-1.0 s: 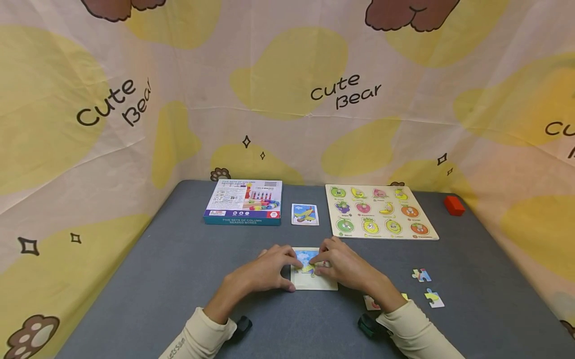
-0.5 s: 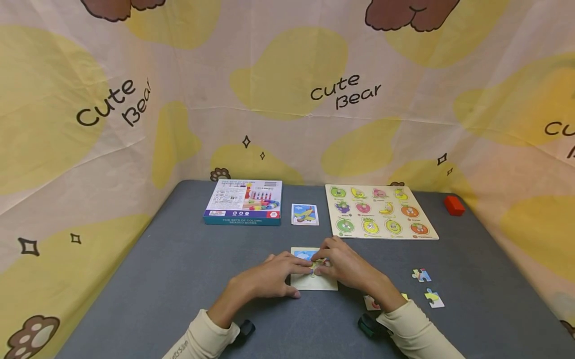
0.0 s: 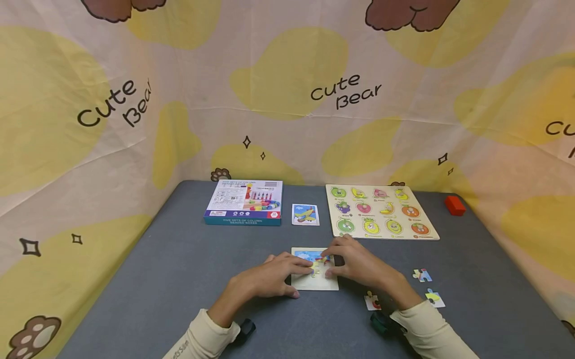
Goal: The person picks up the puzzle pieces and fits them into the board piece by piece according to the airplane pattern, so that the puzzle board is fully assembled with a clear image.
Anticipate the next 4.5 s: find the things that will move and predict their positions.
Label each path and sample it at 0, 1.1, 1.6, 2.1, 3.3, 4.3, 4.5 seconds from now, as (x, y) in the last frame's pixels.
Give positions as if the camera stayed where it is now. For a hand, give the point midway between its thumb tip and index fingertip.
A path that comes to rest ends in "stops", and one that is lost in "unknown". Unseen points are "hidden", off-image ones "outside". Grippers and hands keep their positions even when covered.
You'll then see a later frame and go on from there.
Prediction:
blue and yellow puzzle piece: (422, 275) hidden (423, 275) (422, 276) (378, 266) (328, 268) (327, 268)
right hand: (320, 267) (399, 270) (419, 276) (422, 280) (377, 271) (329, 269) (326, 270)

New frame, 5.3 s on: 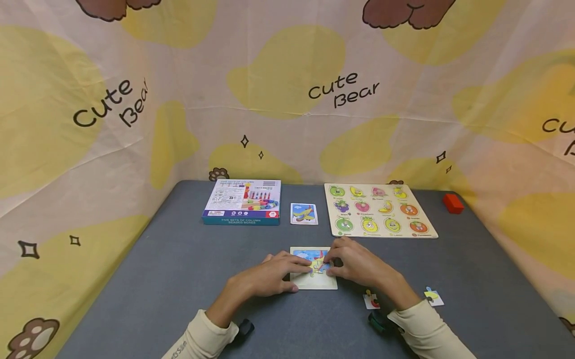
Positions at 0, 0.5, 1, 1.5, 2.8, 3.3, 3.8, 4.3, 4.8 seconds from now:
left hand: (302, 279) (302, 279) (302, 280) (303, 279) (315, 284) (314, 284) (314, 284) (309, 281) (299, 279)
right hand: (323, 269) (319, 270) (319, 270) (320, 271) (319, 268) (334, 275) (361, 295) (370, 306) (367, 305)

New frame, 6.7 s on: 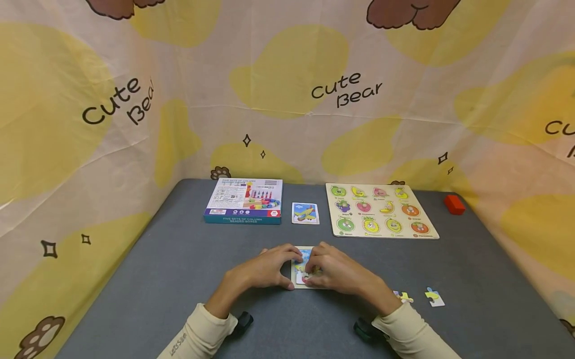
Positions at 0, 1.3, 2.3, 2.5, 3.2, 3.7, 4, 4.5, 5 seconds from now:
multicolored puzzle piece with two tabs: (403, 297) (403, 297) (403, 297) (403, 297) (403, 297) (402, 298) (401, 297) (398, 295) (385, 288)
right hand: (302, 280) (297, 279) (326, 274) (339, 274) (380, 288) (401, 301) (400, 302) (399, 301) (384, 294)

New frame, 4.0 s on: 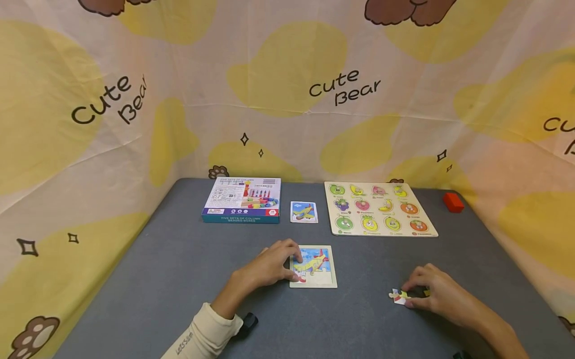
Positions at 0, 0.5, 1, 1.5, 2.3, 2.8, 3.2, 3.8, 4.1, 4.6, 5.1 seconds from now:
multicolored puzzle piece with two tabs: (400, 296) (397, 294) (383, 287) (354, 280) (316, 277) stops
right hand: (399, 301) (398, 300) (383, 292) (355, 284) (318, 278) (314, 278) (312, 280) (307, 279) (308, 275) (311, 275) (317, 272)

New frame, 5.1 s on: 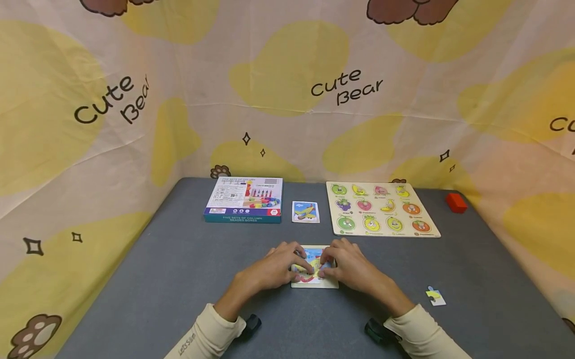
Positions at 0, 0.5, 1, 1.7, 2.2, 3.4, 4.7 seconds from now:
yellow and white corner puzzle piece with blue tab: (435, 296) (435, 296) (435, 296) (435, 296) (435, 297) (402, 287) (328, 276)
right hand: (318, 273) (336, 269) (388, 282) (430, 299) (436, 303) (399, 292) (327, 278)

